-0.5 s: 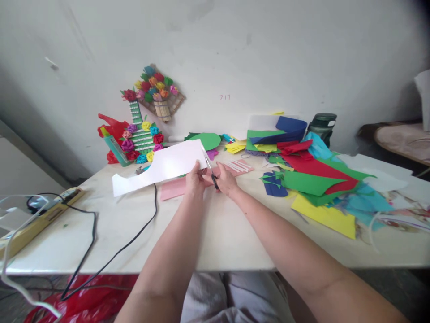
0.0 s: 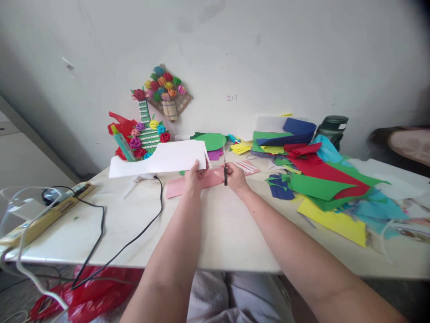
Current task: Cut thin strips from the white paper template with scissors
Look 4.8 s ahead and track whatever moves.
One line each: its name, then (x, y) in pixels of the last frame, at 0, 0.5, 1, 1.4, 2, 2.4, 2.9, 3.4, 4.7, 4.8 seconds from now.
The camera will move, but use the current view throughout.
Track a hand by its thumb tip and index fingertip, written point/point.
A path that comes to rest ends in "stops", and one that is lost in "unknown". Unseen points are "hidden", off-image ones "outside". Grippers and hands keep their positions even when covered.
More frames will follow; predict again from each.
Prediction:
white paper template: (168, 158) (200, 151) (211, 151) (226, 142) (206, 132) (199, 132) (214, 137) (221, 138) stops
black-handled scissors: (225, 168) (234, 163) (243, 158) (246, 156) (237, 167) (232, 174) (232, 179) (231, 180) stops
left hand: (199, 160)/(196, 157) (213, 171)/(213, 162) (213, 166)/(214, 164) (210, 161)/(212, 161) (202, 161)/(201, 160) (194, 160)/(194, 159) (198, 161)/(198, 159) (203, 161)/(202, 158) stops

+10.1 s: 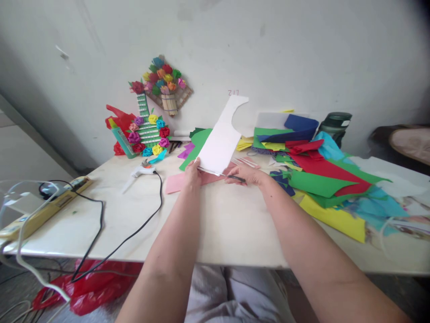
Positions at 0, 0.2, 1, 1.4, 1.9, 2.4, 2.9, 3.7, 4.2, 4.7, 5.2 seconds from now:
white paper template: (221, 139) (221, 139) (224, 139) (223, 140) (223, 139) (220, 136) (203, 128) (208, 126) (206, 125) (191, 131) (196, 135)
thin white paper strip: hidden hidden hidden hidden hidden (204, 181) (204, 176) (209, 173) (207, 174) (217, 163) (239, 161)
left hand: (201, 157)/(199, 160) (201, 157)/(199, 160) (203, 156)/(201, 160) (202, 157)/(200, 160) (202, 156)/(200, 161) (200, 156)/(199, 160) (193, 156)/(194, 155) (197, 153)/(199, 160) (195, 153)/(198, 159) (187, 158)/(189, 159) (200, 158)/(197, 159)
right hand: (223, 182)/(229, 185) (223, 182)/(229, 184) (222, 183)/(226, 184) (223, 183)/(225, 183) (223, 183)/(223, 182) (223, 185)/(226, 182) (229, 179)/(228, 176) (213, 177)/(213, 179) (209, 180)/(213, 186) (225, 166)/(225, 173) (243, 164)/(242, 165)

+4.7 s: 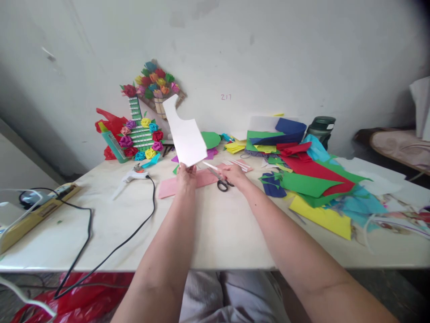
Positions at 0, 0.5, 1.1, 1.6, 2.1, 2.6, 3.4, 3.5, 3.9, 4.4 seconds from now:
white paper template: (184, 135) (189, 139) (194, 137) (201, 140) (179, 145) (172, 149) (164, 154) stops
black-handled scissors: (220, 181) (220, 181) (220, 181) (220, 181) (220, 181) (220, 181) (217, 170) (216, 170) (222, 168) (219, 171)
thin white paper strip: (211, 166) (232, 164) (234, 164) hidden hidden hidden hidden hidden hidden hidden
left hand: (181, 162)/(183, 163) (194, 161)/(191, 163) (202, 161)/(198, 161) (214, 166)/(213, 162) (209, 163)/(208, 165) (208, 162)/(207, 166) (201, 160)/(201, 163) stops
right hand: (219, 169)/(219, 176) (237, 167)/(235, 168) (223, 163)/(222, 170) (222, 160)/(224, 168) (229, 162)/(228, 167) (224, 178)/(226, 175) (216, 175)/(217, 170) (214, 174)/(215, 169) (216, 166)/(216, 169) (211, 163)/(213, 172)

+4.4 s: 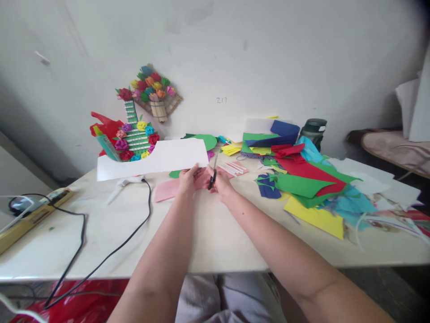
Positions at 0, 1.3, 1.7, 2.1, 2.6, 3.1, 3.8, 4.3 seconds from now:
right hand: (207, 165)/(209, 174) (200, 173)/(206, 179) stops

